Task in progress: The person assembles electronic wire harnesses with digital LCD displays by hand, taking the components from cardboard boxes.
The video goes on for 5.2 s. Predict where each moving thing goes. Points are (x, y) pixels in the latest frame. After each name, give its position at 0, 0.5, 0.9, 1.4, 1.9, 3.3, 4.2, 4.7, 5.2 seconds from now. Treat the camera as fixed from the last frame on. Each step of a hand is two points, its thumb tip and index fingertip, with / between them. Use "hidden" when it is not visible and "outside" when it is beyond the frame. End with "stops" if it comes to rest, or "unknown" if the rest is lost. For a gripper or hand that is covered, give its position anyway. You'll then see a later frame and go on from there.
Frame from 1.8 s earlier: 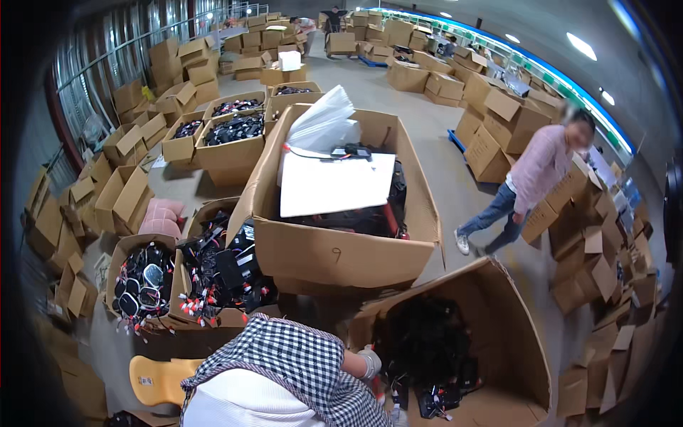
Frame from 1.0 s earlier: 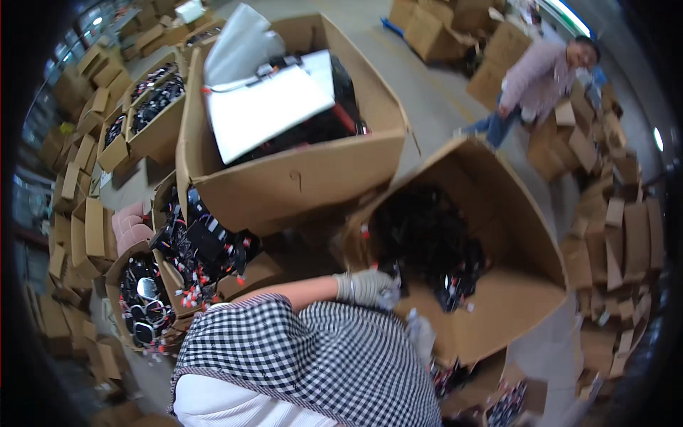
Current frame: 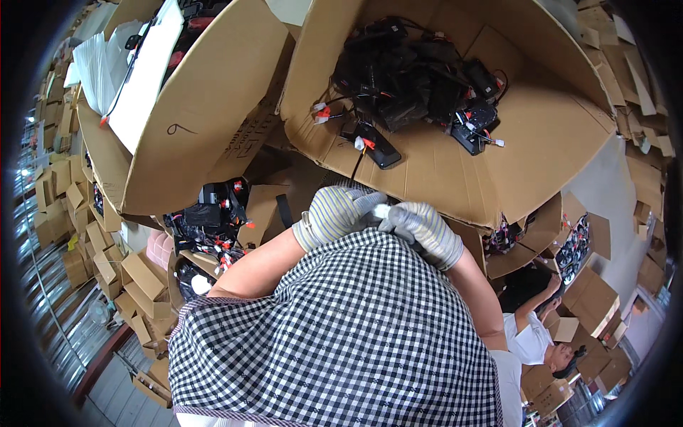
white test power connector: (382, 211) (346, 249) (349, 243) (362, 208) (363, 202) (416, 180) (400, 208) (392, 221) (400, 215)
black LCD display with wire harness: (379, 147) (349, 153) (219, 150) (228, 223) hidden hidden hidden hidden hidden
black LCD display with wire harness: hidden hidden hidden hidden hidden (362, 132) (366, 133) (378, 145) (398, 145)
left hand: (372, 225)/(381, 201) (352, 145)/(354, 139) (317, 138)/(338, 115) (270, 210)/(275, 208) (275, 194)/(276, 188) (410, 184)/(414, 162) (396, 218)/(408, 202) (379, 124)/(355, 118) (412, 162)/(394, 151)
right hand: (390, 214)/(382, 232) (352, 257)/(354, 257) (363, 243)/(363, 245) (362, 210)/(375, 216) (368, 204)/(371, 214) (433, 181)/(416, 198) (413, 212)/(405, 218) (406, 227)/(394, 222) (408, 223)/(396, 224)

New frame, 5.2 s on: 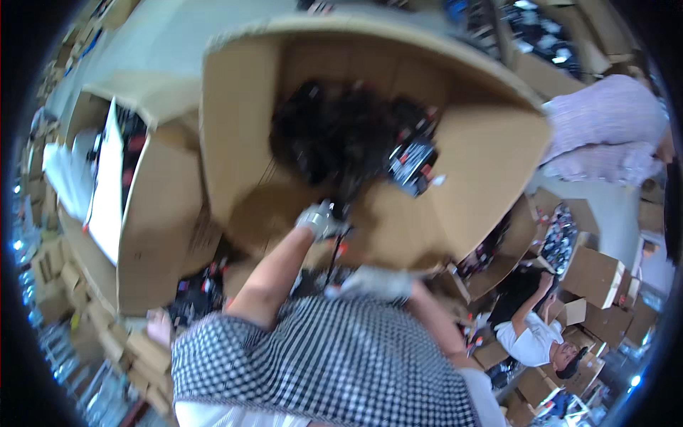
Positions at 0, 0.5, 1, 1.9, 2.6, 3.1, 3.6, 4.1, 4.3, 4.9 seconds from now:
white test power connector: (333, 290) (334, 297) (379, 242) (373, 240) (376, 247) (339, 262) (334, 298) (324, 303) (322, 302) (315, 286)
black LCD display with wire harness: (335, 213) (303, 214) (247, 244) (189, 317) hidden hidden hidden hidden hidden hidden
black LCD display with wire harness: hidden hidden hidden hidden (340, 176) (307, 210) (314, 211) (332, 212) (316, 215) (281, 262)
left hand: (350, 227)/(335, 219) (309, 246)/(281, 210) (271, 271)/(225, 246) (192, 315)/(194, 308) (276, 222)/(278, 220) (334, 268)/(340, 259) (322, 243)/(323, 237) (317, 208)/(316, 209) (299, 226)/(303, 218) (269, 280)/(272, 274)
right hand: (339, 297)/(332, 297) (339, 302)/(337, 304) (384, 244)/(386, 255) (375, 242)/(383, 244) (375, 250)/(386, 255) (344, 265)/(345, 275) (341, 305)/(345, 306) (333, 310)/(339, 310) (331, 305)/(336, 304) (318, 283)/(325, 285)

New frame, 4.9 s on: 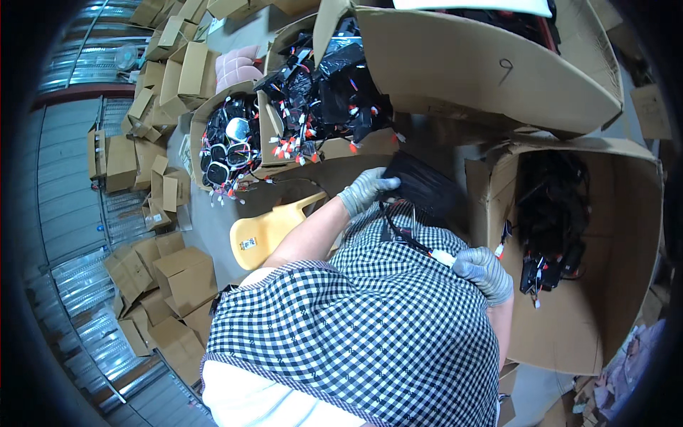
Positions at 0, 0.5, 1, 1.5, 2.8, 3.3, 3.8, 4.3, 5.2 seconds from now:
white test power connector: (446, 258) (465, 257) (474, 286) (481, 278) (447, 304) (469, 292) (496, 249) (489, 256) (494, 293)
black LCD display with wire harness: (425, 184) (374, 106) hidden hidden hidden hidden hidden hidden hidden
black LCD display with wire harness: hidden hidden (529, 221) (517, 239) (495, 232) (499, 224) (315, 90) hidden hidden
left hand: (397, 178)/(401, 175) (382, 116)/(390, 119) (471, 233)/(474, 229) (475, 259)/(475, 256) (495, 213)/(491, 209) (480, 202)/(485, 203) (313, 108)/(318, 104) (471, 215)/(465, 222) (531, 222)/(530, 218)
right hand: (457, 264)/(450, 267) (473, 266)/(458, 270) (473, 293)/(461, 288) (484, 288)/(467, 280) (447, 321)/(439, 324) (472, 304)/(465, 301) (505, 256)/(491, 259) (494, 267)/(474, 267) (494, 298)/(482, 293)

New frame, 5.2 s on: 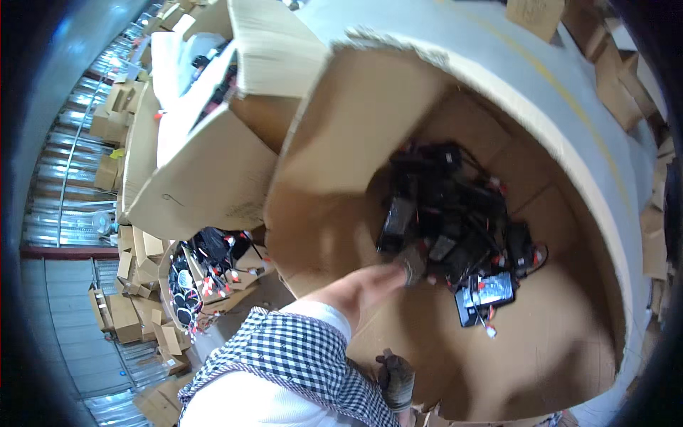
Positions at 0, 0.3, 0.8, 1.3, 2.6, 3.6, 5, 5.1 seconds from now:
white test power connector: (386, 353) (379, 350) (379, 377) (395, 404) (330, 407) (289, 401) hidden hidden
black LCD display with wire harness: hidden (381, 265) (349, 302) (339, 328) (339, 341) (313, 257) (243, 265) (256, 276)
left hand: (427, 255)/(428, 250) (379, 329)/(381, 325) (347, 340)/(360, 333) (336, 372)/(343, 361) (306, 406)/(327, 399) (307, 286)/(324, 270) (239, 296)/(251, 281) (247, 303)/(258, 287)
right hand: (382, 360)/(375, 358) (374, 363)/(373, 356) (383, 381)/(374, 377) (395, 417)/(391, 407) (322, 412)/(326, 410) (295, 411)/(297, 402) (320, 323)/(313, 307) (309, 324)/(299, 309)

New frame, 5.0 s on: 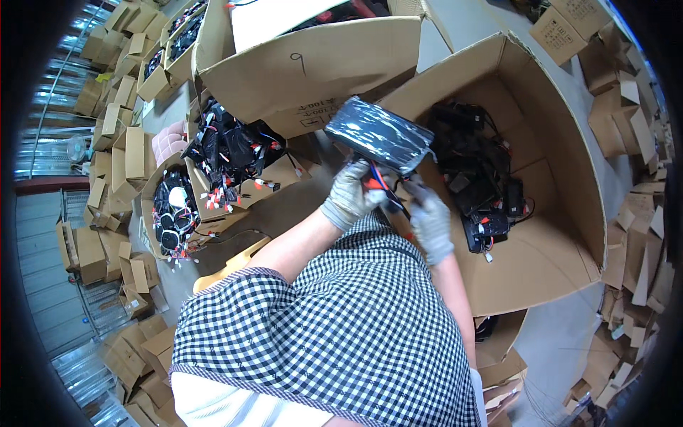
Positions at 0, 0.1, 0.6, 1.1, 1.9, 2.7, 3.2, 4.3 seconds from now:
white test power connector: hidden hidden (424, 245) (422, 224) (435, 240) (428, 248) (415, 252) (423, 298)
black LCD display with wire harness: (379, 136) (395, 146) (264, 171) hidden hidden hidden hidden hidden
black LCD display with wire harness: hidden hidden (453, 233) (438, 217) (442, 212) (450, 202) (453, 201) (454, 188)
left hand: (364, 162)/(375, 153) (376, 168)/(386, 158) (254, 186)/(255, 178) (293, 176)/(296, 177) (417, 206)/(419, 205) (416, 254)/(422, 243) (407, 259)/(414, 253) (467, 256)/(467, 254)
right hand: (420, 203)/(413, 190) (403, 207)/(395, 193) (429, 248)/(425, 245) (412, 230)/(412, 223) (435, 242)/(440, 228) (439, 256)/(432, 239) (421, 255)/(416, 244) (426, 305)/(407, 306)

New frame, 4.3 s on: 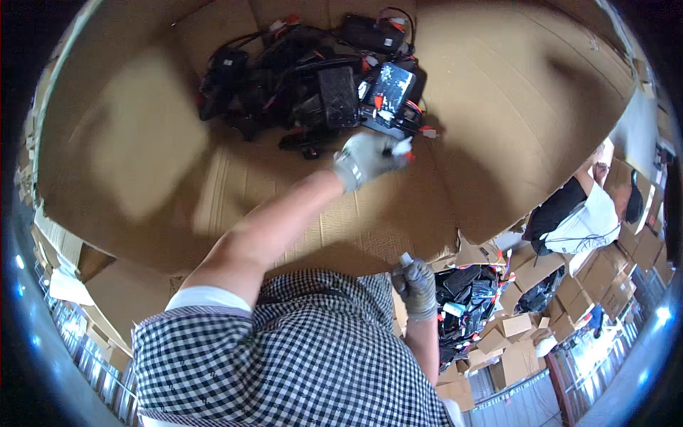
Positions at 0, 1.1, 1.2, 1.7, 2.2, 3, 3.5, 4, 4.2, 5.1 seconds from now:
white test power connector: (406, 259) (356, 270) (355, 275) (364, 269) (360, 273) (350, 267) (353, 265) (469, 334) (342, 166) hidden
black LCD display with wire harness: (309, 140) (287, 187) (288, 187) (287, 190) (291, 186) (291, 180) (292, 178) (292, 178) (294, 178) (283, 182)
black LCD display with wire harness: (382, 126) (351, 170) (350, 171) (345, 172) (349, 167) (352, 162) (353, 161) (351, 161) (331, 157) (349, 199)
left hand: (402, 162)/(402, 155) (349, 284)/(354, 256) (351, 289)/(357, 262) (332, 263)/(344, 255) (347, 259)/(352, 258) (342, 258)/(344, 260) (339, 262)/(346, 259) (340, 279)/(340, 271) (351, 286)/(355, 276) (346, 280)/(341, 261)
right hand: (413, 268)/(402, 278) (366, 273)/(364, 280) (367, 279)/(364, 289) (368, 275)/(368, 276) (364, 276)/(377, 272) (346, 274)/(364, 265) (354, 270)/(364, 265) (464, 327)/(449, 330) (353, 180)/(358, 180) (351, 271)/(350, 264)

